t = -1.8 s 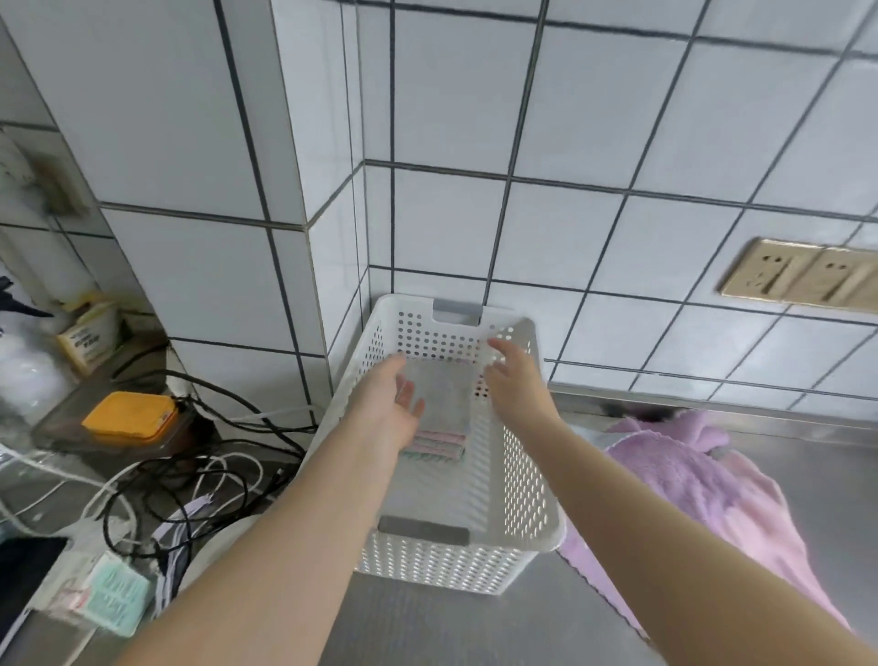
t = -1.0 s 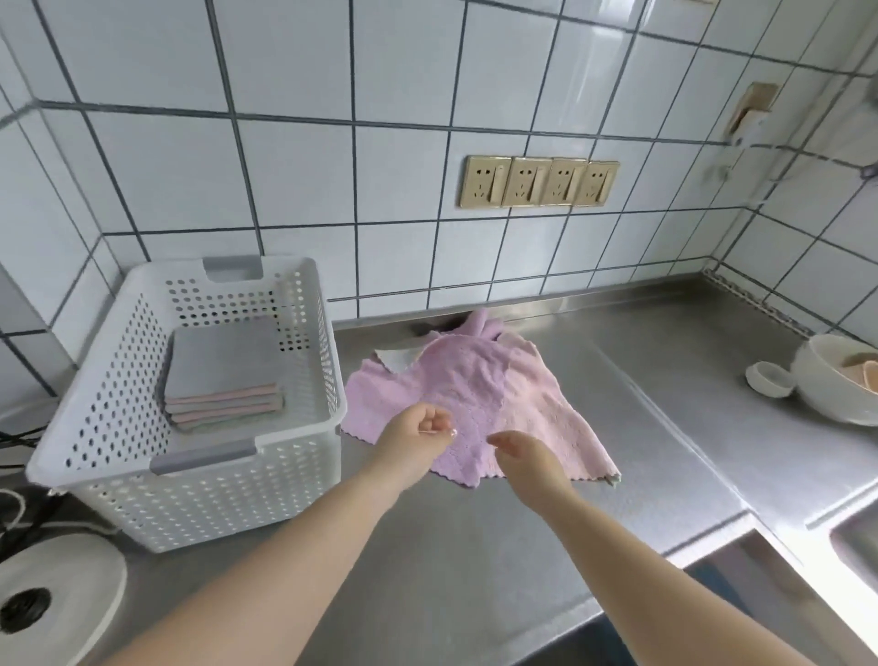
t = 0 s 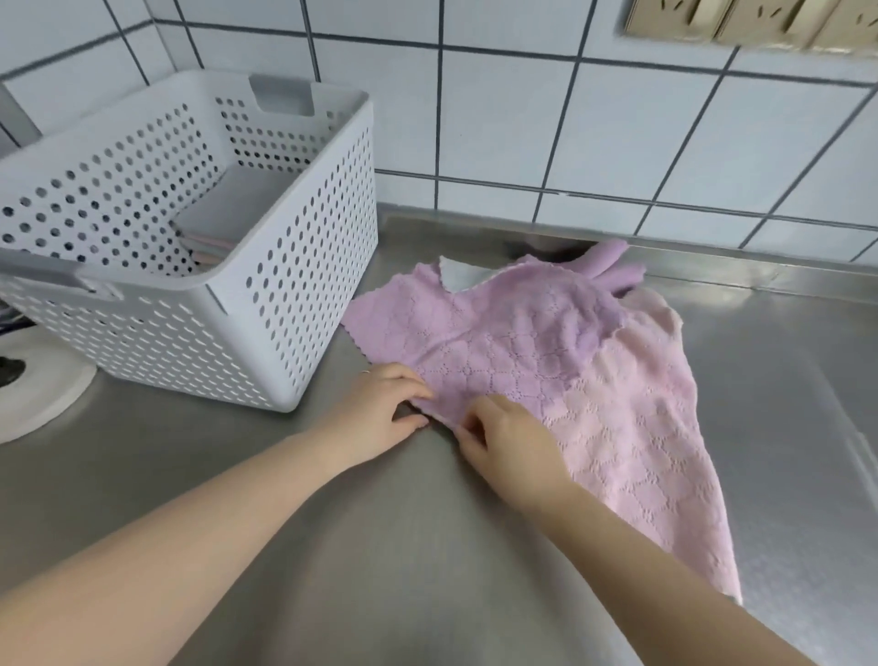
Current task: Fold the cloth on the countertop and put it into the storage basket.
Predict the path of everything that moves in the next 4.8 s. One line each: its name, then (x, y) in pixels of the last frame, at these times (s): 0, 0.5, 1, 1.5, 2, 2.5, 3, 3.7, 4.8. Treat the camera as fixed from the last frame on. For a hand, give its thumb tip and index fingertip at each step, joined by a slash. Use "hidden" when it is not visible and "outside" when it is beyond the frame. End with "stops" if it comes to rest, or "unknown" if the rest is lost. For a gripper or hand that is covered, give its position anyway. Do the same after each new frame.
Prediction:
purple and grey cloth: (487, 334) (525, 316) (529, 242) (497, 364) (472, 655) outside (474, 569) (465, 580) (450, 624)
left hand: (428, 416)/(435, 390) (402, 311)/(423, 306) (349, 141)/(404, 136) (261, 264)/(296, 234) outside outside (343, 542)/(337, 502) (438, 605)/(441, 532) outside
right hand: (458, 419)/(473, 428) (608, 335)/(605, 338) (758, 234)/(773, 159) (837, 375)/(782, 325) outside outside (608, 559)/(637, 595) (451, 629)/(437, 558) (494, 581)/(443, 563)

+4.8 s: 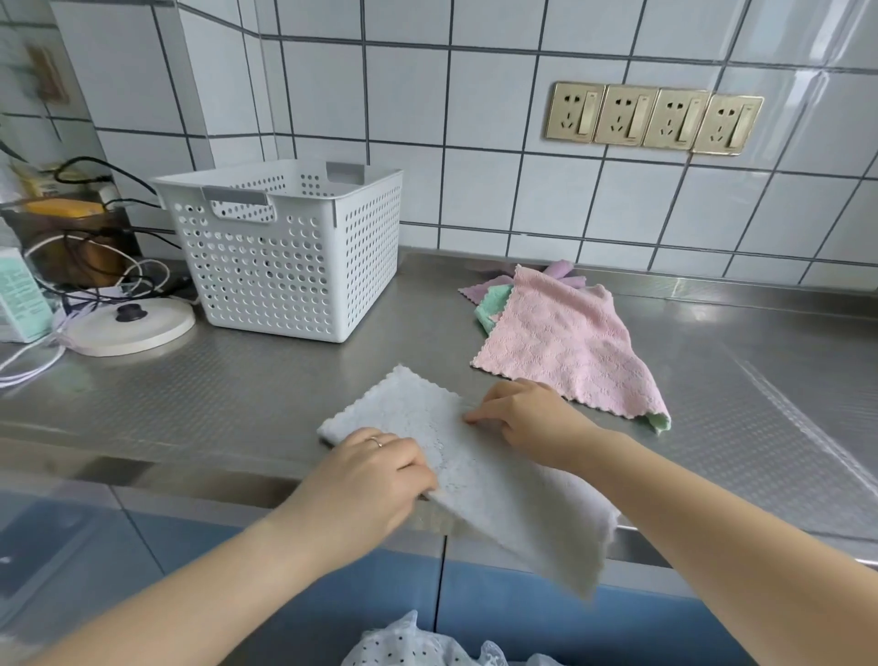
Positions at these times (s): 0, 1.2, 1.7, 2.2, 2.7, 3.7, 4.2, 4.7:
purple and grey cloth: (466, 467) (429, 418) (426, 402) (431, 405) (422, 406) (385, 389) (259, 376) (262, 385)
left hand: (398, 521)/(428, 509) (373, 455)/(400, 425) (380, 396)/(372, 349) (380, 397)/(389, 378) (407, 402)/(408, 366) (337, 375)/(342, 343) (235, 349)/(222, 326) (231, 361)/(224, 355)
right hand: (498, 416)/(460, 414) (487, 432)/(492, 460) (461, 384)/(475, 393) (466, 381)/(485, 360) (425, 397)/(427, 373) (426, 391)/(427, 370) (285, 383)/(288, 375) (278, 387)/(282, 373)

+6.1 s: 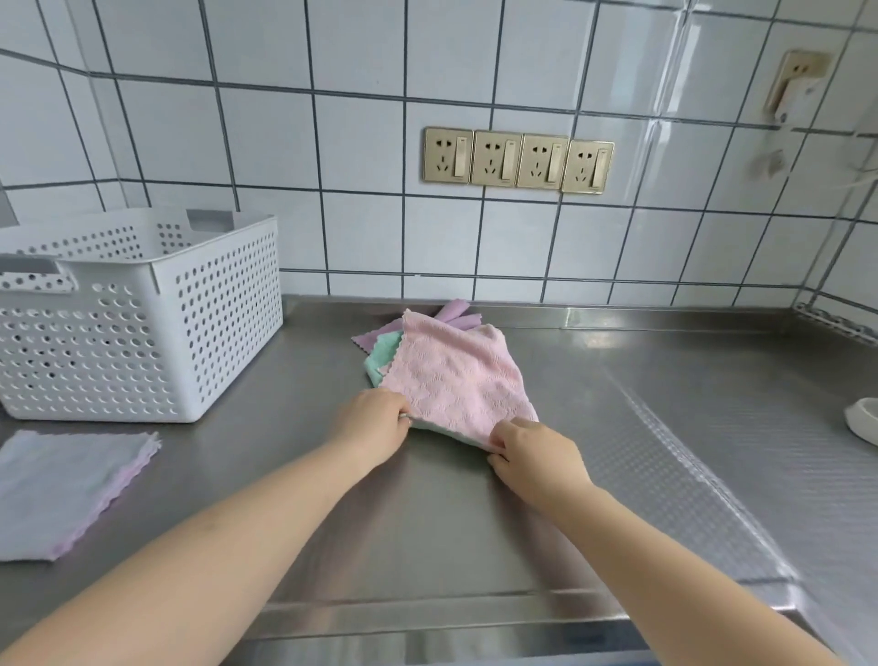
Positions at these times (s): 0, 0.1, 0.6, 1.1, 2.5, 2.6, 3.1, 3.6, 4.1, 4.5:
pink and green cloth: (457, 380) (460, 376) (464, 313) (423, 216) (387, 575) (391, 560) (406, 507) stops
left hand: (406, 413)/(410, 417) (403, 392)/(408, 398) (393, 260)/(405, 262) (339, 103)/(356, 107) (268, 557)/(267, 565) (279, 521)/(278, 518) (321, 432)/(316, 415) (330, 429)/(338, 409) (369, 506)/(364, 454) (393, 543)/(404, 519)
right hand: (496, 444)/(498, 443) (510, 442)/(508, 440) (570, 293)/(560, 299) (565, 165)/(543, 159) (549, 533)/(558, 559) (546, 517)/(557, 541) (516, 448)/(515, 459) (488, 440)/(497, 415) (425, 494)/(431, 453) (435, 477)/(422, 456)

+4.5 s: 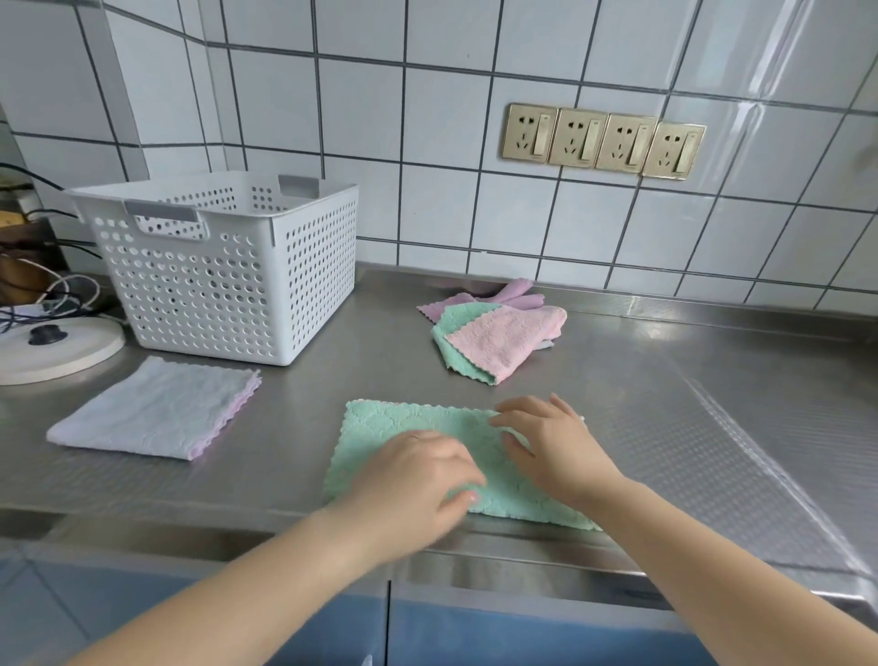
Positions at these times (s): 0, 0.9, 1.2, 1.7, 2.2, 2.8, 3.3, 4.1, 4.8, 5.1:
pink and green cloth: (473, 460) (435, 510) (433, 515) (436, 485) (437, 416) (440, 428) (436, 431) (438, 426) (224, 368) (170, 388)
left hand: (473, 484)/(480, 466) (368, 472)/(377, 470) (335, 521)/(398, 470) (355, 520)/(417, 472) (401, 397)/(375, 346) (391, 374)/(400, 359) (416, 419)/(419, 386) (399, 407)/(404, 364) (189, 343)/(201, 307) (139, 365)/(145, 335)
right hand: (504, 436)/(491, 417) (500, 472)/(474, 468) (535, 556)/(486, 498) (518, 523)/(462, 504) (484, 398)/(489, 422) (492, 376)/(504, 367) (443, 419)/(452, 393) (472, 424)/(480, 394) (258, 384)/(267, 360) (194, 395)/(224, 360)

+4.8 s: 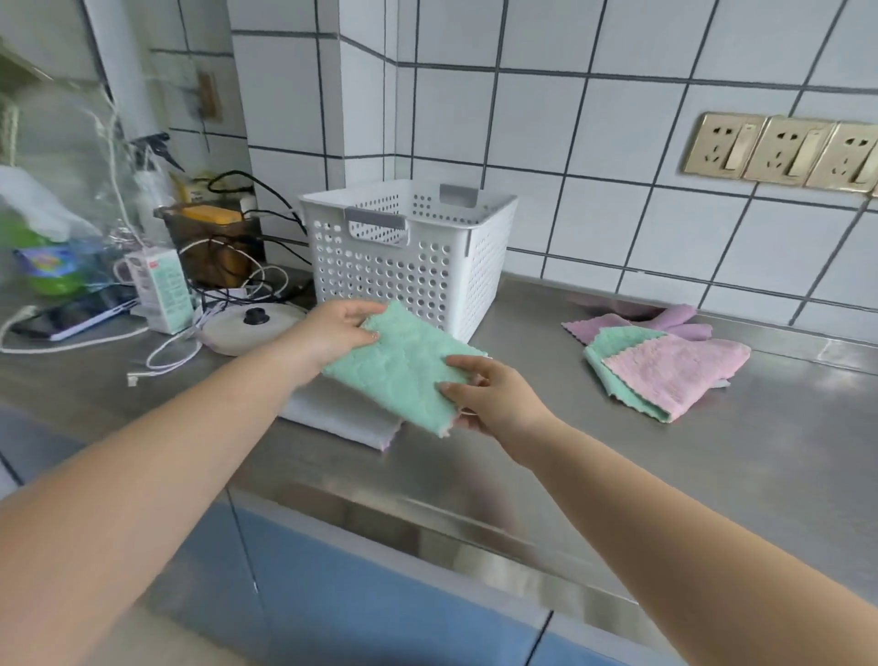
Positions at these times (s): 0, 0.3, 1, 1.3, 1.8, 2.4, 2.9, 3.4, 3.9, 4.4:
pink and green cloth: (405, 367) (350, 376) (361, 408) (375, 403) (332, 384) stops
pink and green cloth: (663, 369) (663, 369) (663, 369) (663, 369) (663, 369) (658, 360) (666, 318) (689, 293) (665, 240) (640, 395)
left hand: (382, 340)/(391, 308) (333, 353)/(336, 326) (358, 359)/(378, 338) (359, 373)/(365, 347) (493, 378)/(501, 376) (611, 389)/(606, 380) (607, 278)/(615, 280) (634, 160)/(624, 170) (609, 156)/(608, 158) (529, 383)/(534, 383)
right hand: (446, 389)/(448, 365) (382, 389)/(400, 358) (370, 380)/(378, 347) (366, 394)/(394, 366) (584, 382)/(572, 375) (641, 388)/(636, 389) (767, 284)/(735, 274) (819, 191)/(813, 194) (818, 209)/(815, 208) (760, 465)/(758, 459)

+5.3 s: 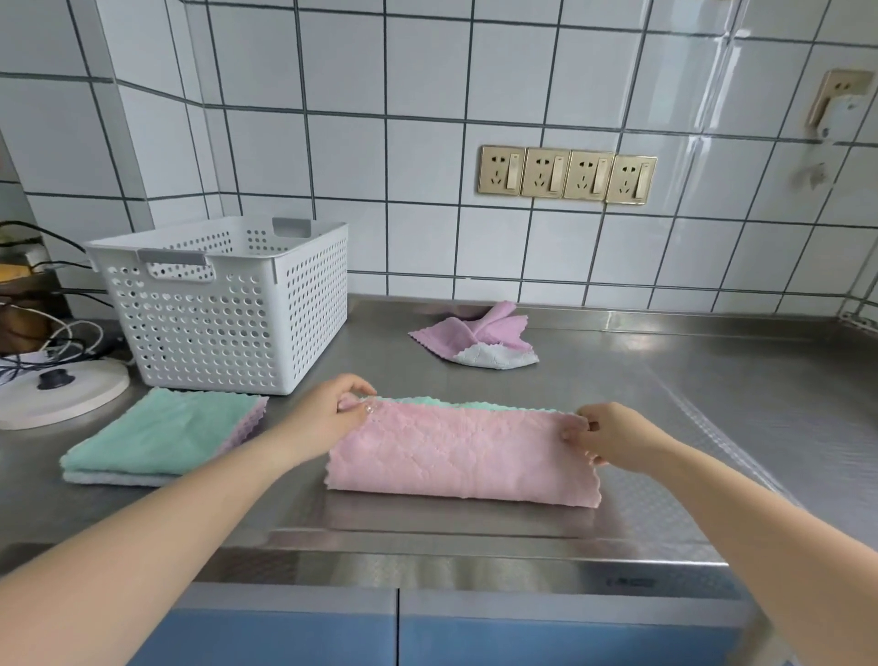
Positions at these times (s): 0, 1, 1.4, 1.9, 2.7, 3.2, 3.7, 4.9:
pink and green cloth: (464, 453) (466, 439) (460, 440) (447, 430) (451, 513) (455, 504) (459, 431) (454, 438)
left hand: (370, 408)/(376, 397) (420, 403)/(431, 375) (431, 428)/(418, 397) (475, 459)/(468, 458) (371, 504)/(412, 493) (375, 535)/(429, 506) (421, 413)/(396, 367) (439, 426)/(439, 400)
right hand: (569, 439)/(583, 448) (499, 405)/(502, 379) (476, 436)/(478, 412) (472, 428)/(454, 410) (508, 497)/(473, 488) (517, 542)/(474, 516) (495, 425)/(507, 443) (458, 436)/(459, 414)

